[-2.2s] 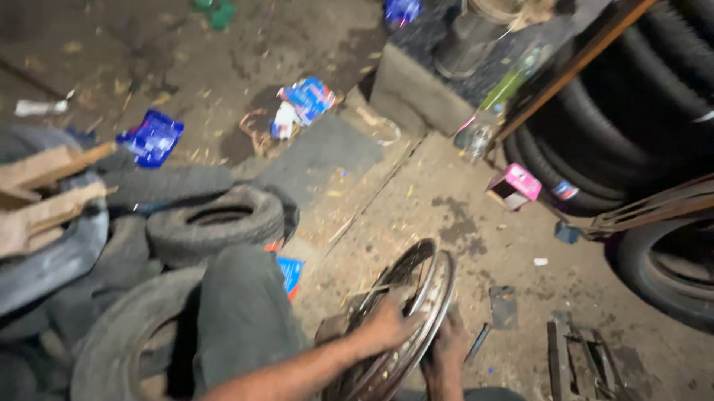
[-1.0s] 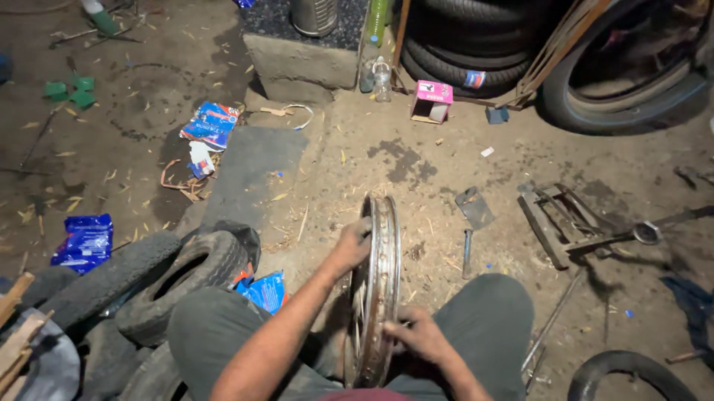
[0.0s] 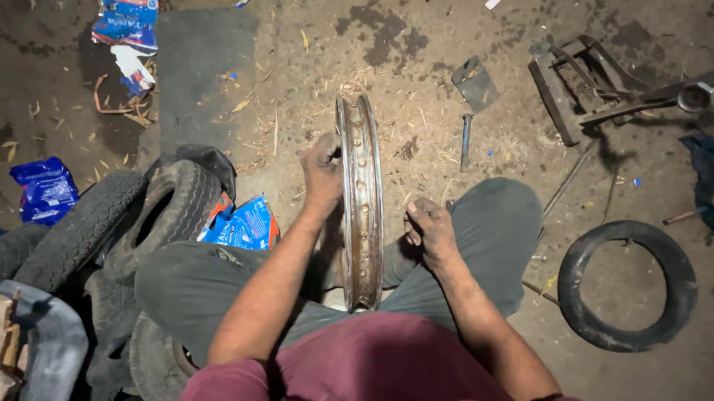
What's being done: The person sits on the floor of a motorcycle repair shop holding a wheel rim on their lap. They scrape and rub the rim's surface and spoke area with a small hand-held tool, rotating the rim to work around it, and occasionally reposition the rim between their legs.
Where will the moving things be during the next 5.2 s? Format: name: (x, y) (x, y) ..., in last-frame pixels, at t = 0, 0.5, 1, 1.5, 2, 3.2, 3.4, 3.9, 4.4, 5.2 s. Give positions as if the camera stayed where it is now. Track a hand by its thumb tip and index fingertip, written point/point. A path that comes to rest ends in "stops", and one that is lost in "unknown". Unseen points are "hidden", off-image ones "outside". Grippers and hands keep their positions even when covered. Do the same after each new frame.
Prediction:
left hand: (352, 152)/(345, 143) (355, 149)/(334, 128) (354, 153)/(341, 137) (353, 146)/(344, 138) (352, 149)/(351, 144) (355, 147)/(344, 131) (354, 149)/(346, 138) (358, 143)/(353, 135) (357, 141)/(356, 131) (354, 143)/(349, 131)
right hand: (410, 205)/(409, 218) (409, 205)/(409, 217) (410, 205)/(410, 217) (407, 206)/(408, 217) (408, 205)/(408, 217) (407, 205)/(408, 217) (406, 206)/(408, 217) (367, 135)/(380, 120) (361, 140)/(364, 120) (359, 137)/(363, 123)

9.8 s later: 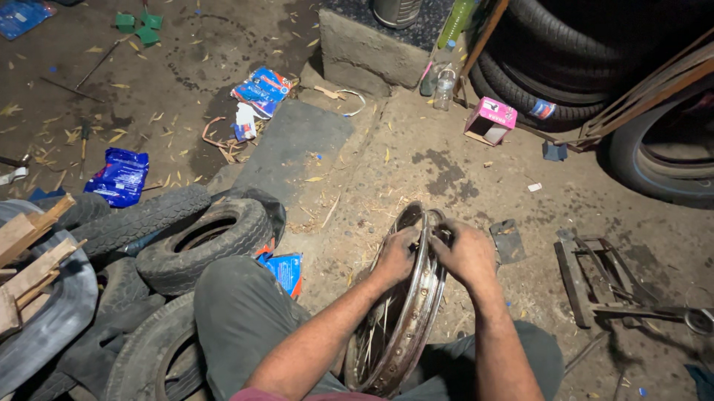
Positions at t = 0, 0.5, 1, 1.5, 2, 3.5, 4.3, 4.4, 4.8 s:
small flat metal hand tool: hidden hidden (448, 304) (450, 279) (438, 297) (443, 287) stops
left hand: (426, 250)/(425, 237) (423, 241)/(422, 230) (410, 229)/(404, 240) (423, 253)/(407, 267) (424, 255)/(421, 265) (425, 268)/(430, 257) (424, 265)/(426, 253) stops
right hand: (434, 241)/(438, 229) (447, 233)/(453, 225) (443, 298)/(452, 295) (459, 267)/(460, 277) (445, 281)/(441, 282) (454, 286)/(454, 284) (449, 284)/(447, 285) stops

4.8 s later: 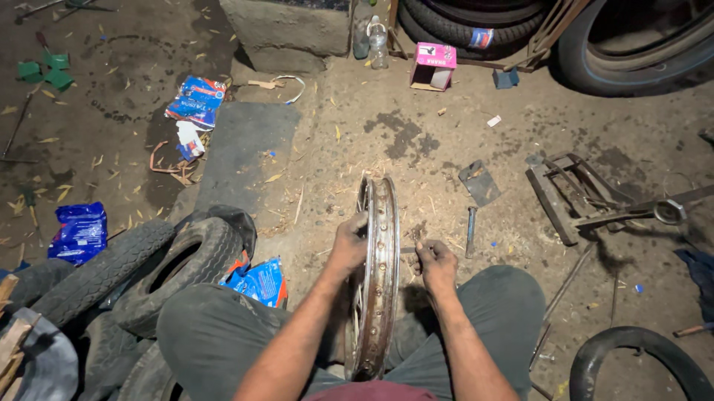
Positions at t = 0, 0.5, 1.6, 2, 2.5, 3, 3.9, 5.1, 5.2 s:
left hand: (386, 235)/(384, 216) (385, 229)/(380, 214) (388, 234)/(386, 222) (387, 232)/(384, 221) (387, 234)/(382, 221) (369, 222)/(368, 215) (390, 231)/(381, 216) stops
right hand: (418, 244)/(417, 245) (416, 243)/(415, 243) (408, 247)/(411, 244) (407, 248)/(409, 244) (407, 247)/(409, 244) (394, 232)/(379, 232) (386, 233)/(380, 228) (384, 238)/(379, 229) (385, 241)/(380, 228)

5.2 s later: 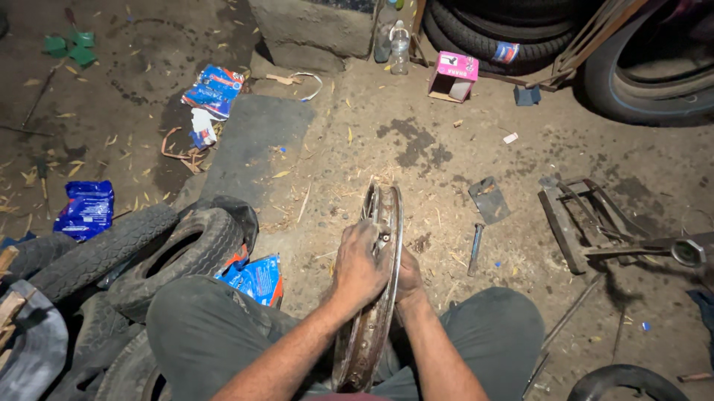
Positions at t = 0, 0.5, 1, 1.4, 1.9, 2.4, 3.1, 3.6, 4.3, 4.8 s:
right hand: (383, 254)/(379, 240) (382, 256)/(378, 238) (380, 257)/(376, 238) (383, 252)/(380, 239) (395, 237)/(370, 220) (400, 232)/(379, 222) (391, 249)/(371, 224) (387, 250)/(383, 242) (404, 246)/(400, 235) (400, 263)/(404, 247)

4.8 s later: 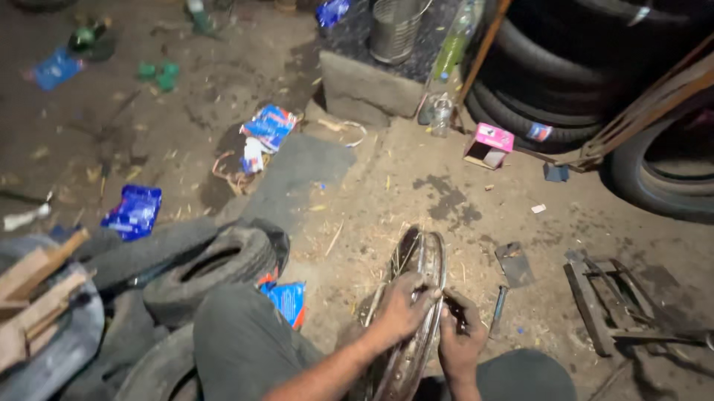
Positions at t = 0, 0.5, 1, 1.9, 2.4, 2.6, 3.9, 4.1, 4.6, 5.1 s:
spoked metal wheel rim: (408, 317) (409, 326) (411, 327) (407, 334) (406, 330) (405, 330) (407, 328) (406, 331) (405, 339) (406, 332)
small flat metal hand tool: hidden hidden (437, 316) (449, 308) (460, 304) (449, 319) (454, 286) hidden hidden hidden
left hand: (436, 293)/(426, 283) (419, 300)/(408, 280) (423, 306)/(421, 298) (430, 293)/(410, 304) (430, 294)/(408, 302) (430, 291)/(414, 292) (430, 290)/(426, 292) (432, 292)/(426, 294) (429, 294)/(420, 302) (431, 294)/(432, 296)
right hand: (442, 306)/(448, 291) (481, 286)/(491, 286) (434, 308)/(439, 311) (461, 302)/(450, 308) (455, 298)/(439, 303) (463, 315)/(449, 312) (455, 274)/(449, 272) (426, 264)/(426, 262) (441, 285)/(451, 278) (447, 326)/(436, 325)

